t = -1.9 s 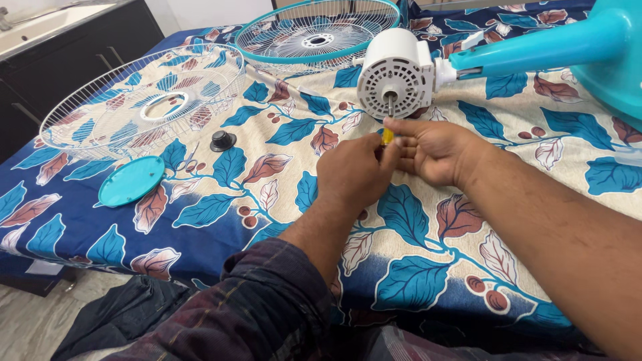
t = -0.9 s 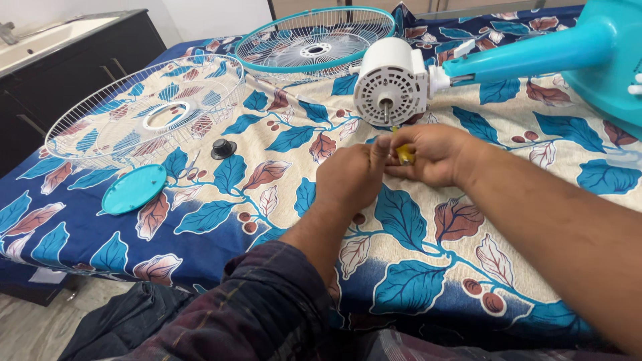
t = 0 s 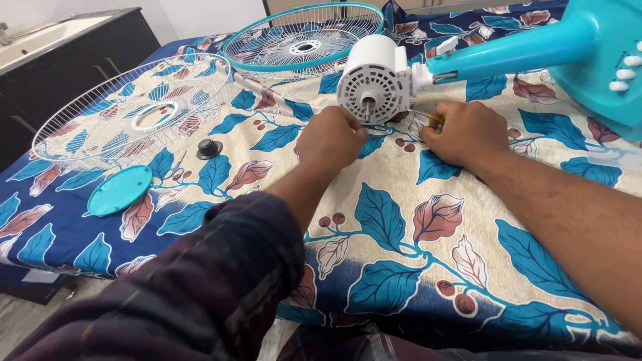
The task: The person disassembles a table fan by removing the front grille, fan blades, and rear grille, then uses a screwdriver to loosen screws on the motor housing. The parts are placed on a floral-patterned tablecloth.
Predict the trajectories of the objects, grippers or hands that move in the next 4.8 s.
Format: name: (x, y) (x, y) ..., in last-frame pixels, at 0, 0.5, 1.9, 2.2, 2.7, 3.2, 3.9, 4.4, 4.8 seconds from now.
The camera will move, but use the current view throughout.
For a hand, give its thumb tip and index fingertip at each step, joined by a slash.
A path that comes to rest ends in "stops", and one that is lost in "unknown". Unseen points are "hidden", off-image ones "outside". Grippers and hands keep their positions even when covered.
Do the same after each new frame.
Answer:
left hand: (362, 136)/(358, 131) (377, 116)/(363, 118) (380, 112)/(365, 121) (379, 112)/(366, 119) (381, 113)/(365, 122) (379, 113)/(365, 121) (380, 113)/(367, 121) (381, 126)/(367, 130) (285, 141)/(280, 143)

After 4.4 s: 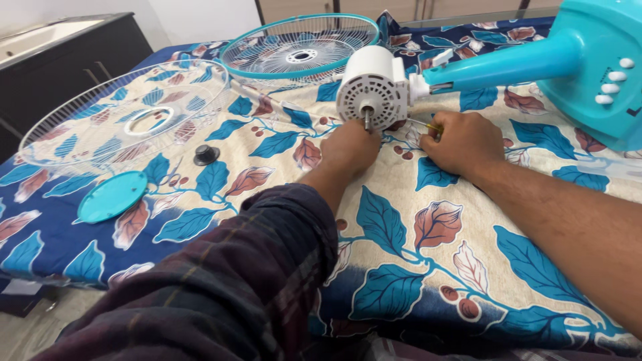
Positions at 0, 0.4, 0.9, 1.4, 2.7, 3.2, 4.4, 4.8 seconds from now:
yellow-handled screwdriver: (431, 127) (431, 131) (403, 167) (282, 185) (336, 176) (400, 150) (394, 144) (395, 141)
left hand: (378, 132)/(364, 136) (284, 145)/(278, 147) (195, 181)/(189, 183) (203, 177)/(196, 175) (195, 172)/(179, 169) (346, 111)/(348, 128) (384, 128)/(376, 135) (407, 174)/(357, 102)
right hand: (425, 139)/(434, 136) (423, 141)/(436, 137) (386, 169)/(391, 159) (264, 200)/(267, 180) (345, 203)/(320, 181) (398, 142)/(389, 145) (401, 133)/(379, 134) (405, 132)/(387, 135)

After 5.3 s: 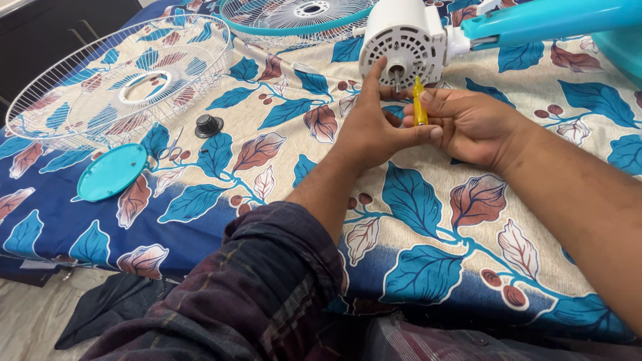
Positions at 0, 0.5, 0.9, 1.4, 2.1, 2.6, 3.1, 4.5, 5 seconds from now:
right hand: (426, 90)/(407, 100) (424, 86)/(407, 94) (430, 89)/(410, 97) (428, 82)/(409, 95) (426, 82)/(408, 93) (439, 90)/(419, 102) (437, 93)/(416, 103) (428, 88)/(405, 98) (429, 84)/(409, 94)

